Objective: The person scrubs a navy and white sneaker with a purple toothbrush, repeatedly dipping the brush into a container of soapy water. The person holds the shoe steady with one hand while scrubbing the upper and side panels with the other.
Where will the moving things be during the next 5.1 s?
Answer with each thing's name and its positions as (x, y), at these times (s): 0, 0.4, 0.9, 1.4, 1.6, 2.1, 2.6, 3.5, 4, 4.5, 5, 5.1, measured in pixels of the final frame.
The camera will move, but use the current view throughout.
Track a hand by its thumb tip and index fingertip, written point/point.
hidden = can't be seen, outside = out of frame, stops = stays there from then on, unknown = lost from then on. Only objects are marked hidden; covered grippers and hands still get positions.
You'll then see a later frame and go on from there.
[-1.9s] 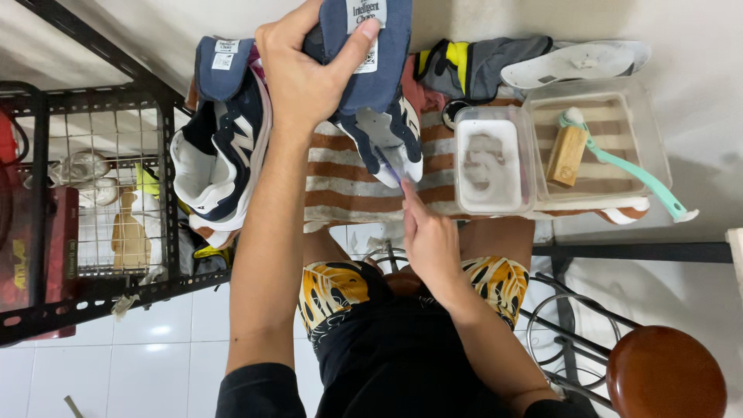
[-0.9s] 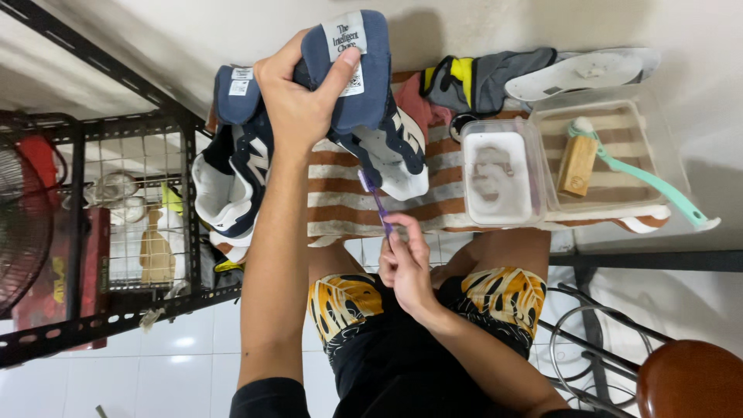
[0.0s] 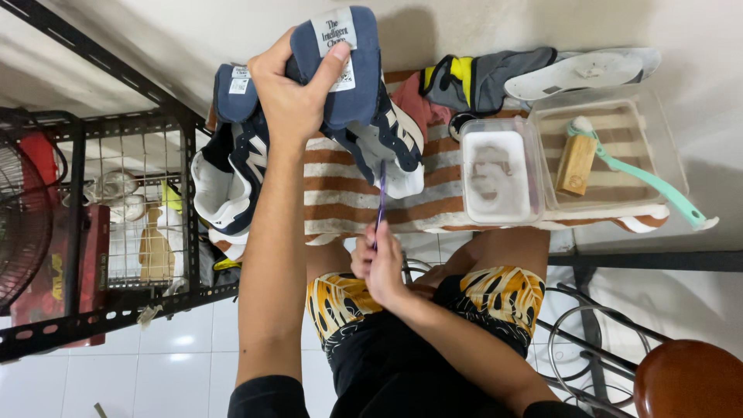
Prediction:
purple toothbrush: (381, 202) (363, 213) (381, 201) (369, 220) (375, 197) (371, 204) (361, 223) (365, 219) (368, 183) (366, 221) (379, 200) (368, 226)
left hand: (343, 52)/(326, 71) (343, 56)/(332, 69) (343, 51)/(330, 66) (344, 54)/(322, 77) (347, 53)/(330, 73) (346, 59)/(335, 71) (354, 57)/(339, 68) (356, 60)/(344, 63) (355, 61)/(339, 75) (350, 63)/(338, 76) (357, 60)/(344, 68) (356, 58)/(345, 63)
right hand: (384, 232)/(368, 246) (372, 248)/(360, 268) (390, 233)/(375, 253) (376, 252)/(364, 274) (377, 228)/(367, 250) (379, 235)/(365, 259) (368, 263)/(357, 288) (368, 253)/(358, 279) (373, 208)/(369, 236) (374, 253)/(368, 282) (382, 228)/(373, 253) (373, 256)/(367, 284)

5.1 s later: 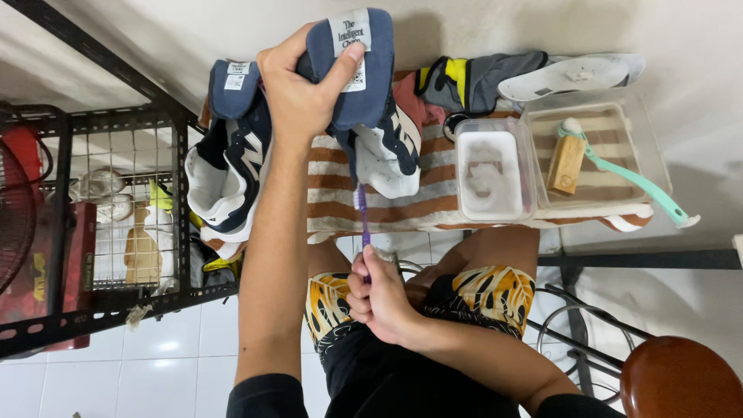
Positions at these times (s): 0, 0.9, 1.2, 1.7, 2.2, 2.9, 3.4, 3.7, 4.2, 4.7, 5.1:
navy and white sneaker: (369, 111) (370, 113) (368, 109) (371, 107) (371, 116) (375, 114) (385, 119) (392, 118) (382, 108) (386, 111) (369, 109)
purple toothbrush: (365, 223) (369, 217) (371, 214) (374, 216) (382, 190) (377, 204) (392, 198) (398, 198) (494, 223) (514, 191) (538, 186)
left hand: (357, 51)/(345, 57) (360, 54)/(347, 55) (352, 48)/(343, 55) (354, 38)/(334, 68) (365, 55)/(353, 56) (369, 57)/(359, 46) (392, 71)/(378, 52) (402, 71)/(388, 48) (380, 52)/(365, 42) (385, 53)/(365, 43) (347, 45)/(329, 69)
right hand: (369, 253)/(363, 281) (371, 242)/(366, 270) (373, 243)/(365, 266) (372, 241)/(362, 267) (384, 211)/(383, 235) (381, 229)/(383, 257) (398, 223)/(393, 238) (400, 222)/(399, 241) (510, 264)/(508, 289) (532, 212)/(552, 252) (548, 222)/(544, 231)

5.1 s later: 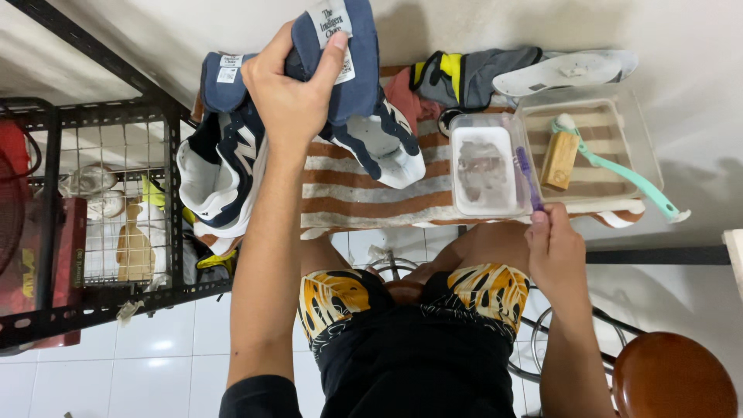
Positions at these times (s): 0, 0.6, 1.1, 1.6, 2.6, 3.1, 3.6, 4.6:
navy and white sneaker: (362, 104) (357, 111) (365, 102) (355, 95) (331, 187) (327, 190) (324, 191) (359, 187)
purple toothbrush: (532, 185) (393, 193) (385, 201) (402, 205) (389, 224) (385, 224) (389, 210) (422, 212)
left hand: (340, 39)/(322, 64) (330, 52)/(321, 57) (347, 40)/(333, 37) (323, 34)/(308, 56) (279, 219)/(261, 221) (272, 224)/(264, 232) (280, 228)/(249, 206) (304, 230)/(296, 234)
right hand: (541, 220)/(537, 229) (405, 223)/(397, 239) (395, 230)/(389, 253) (411, 235)/(402, 256) (414, 246)/(414, 257) (400, 245)/(412, 250) (399, 225)/(417, 236) (438, 233)/(459, 242)

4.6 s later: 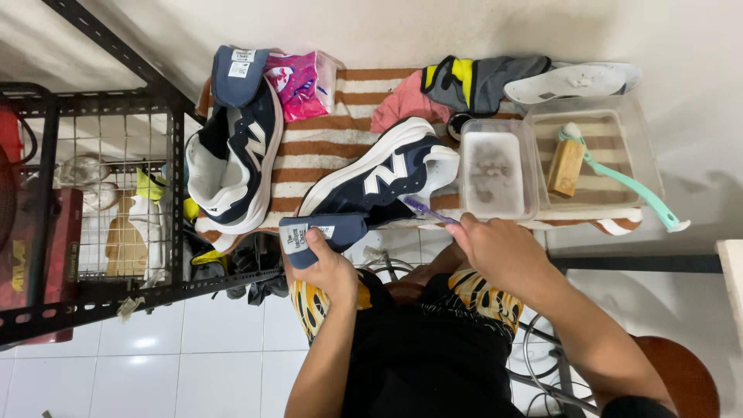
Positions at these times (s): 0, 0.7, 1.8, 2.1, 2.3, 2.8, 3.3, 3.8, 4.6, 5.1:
navy and white sneaker: (374, 188) (364, 184) (355, 185) (370, 186) (379, 189) (393, 197) (389, 197) (390, 199) (387, 196) (384, 191)
purple toothbrush: (435, 215) (437, 213) (514, 182) (516, 176) (531, 168) (422, 231) (426, 220) (452, 216) (451, 189) (458, 159)
left hand: (317, 230)/(308, 233) (302, 222)/(301, 220) (294, 224)/(281, 212) (325, 243)/(299, 214) (336, 247)/(308, 221) (358, 256)/(322, 224) (353, 256)/(320, 226) (354, 256)/(321, 226) (352, 254)/(321, 225) (347, 247)/(316, 218)
right hand: (452, 236)/(470, 245) (456, 228)/(468, 245) (523, 194)/(519, 184) (535, 193)/(532, 183) (562, 189)/(554, 172) (442, 243)/(437, 249) (438, 230)/(438, 241) (467, 229)/(476, 234) (456, 202)/(467, 205) (479, 183)/(479, 185)

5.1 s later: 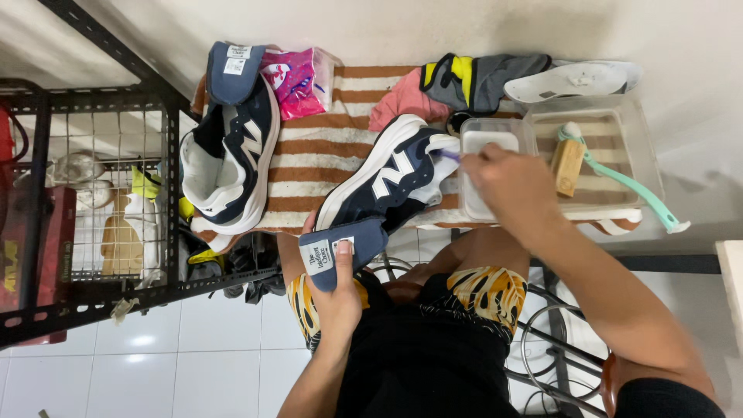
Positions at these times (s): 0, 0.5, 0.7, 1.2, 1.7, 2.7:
navy and white sneaker: (381, 190) (378, 191) (377, 190) (371, 189) stops
purple toothbrush: (456, 157) (460, 154) (464, 177) (472, 171) (480, 160) (532, 160)
left hand: (344, 248)/(311, 219) (337, 247)/(307, 217) (336, 244)/(307, 217) (327, 243)/(304, 218) stops
right hand: (477, 181)/(477, 184) (480, 173)/(487, 178) (479, 193)/(488, 201) (497, 184)/(494, 186) (509, 162)/(504, 169) (557, 169)/(556, 163)

